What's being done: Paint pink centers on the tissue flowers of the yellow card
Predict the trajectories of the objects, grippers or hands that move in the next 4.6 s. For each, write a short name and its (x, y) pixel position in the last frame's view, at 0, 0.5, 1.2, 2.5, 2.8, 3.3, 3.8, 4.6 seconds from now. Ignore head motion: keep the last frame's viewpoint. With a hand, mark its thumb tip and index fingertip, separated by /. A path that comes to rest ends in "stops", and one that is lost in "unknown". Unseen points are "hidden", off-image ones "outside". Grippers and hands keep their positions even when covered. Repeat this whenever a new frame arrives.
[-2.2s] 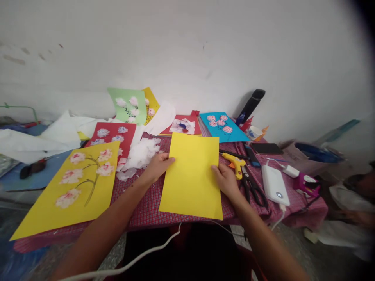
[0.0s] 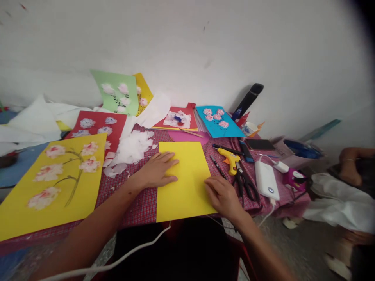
left hand: (176, 179)/(178, 162) (169, 166)/(172, 157) (163, 159)/(167, 156) (166, 160)/(171, 160) (170, 162)/(168, 164) (167, 161)/(172, 161) (172, 168)/(172, 159) (174, 171)/(178, 159)

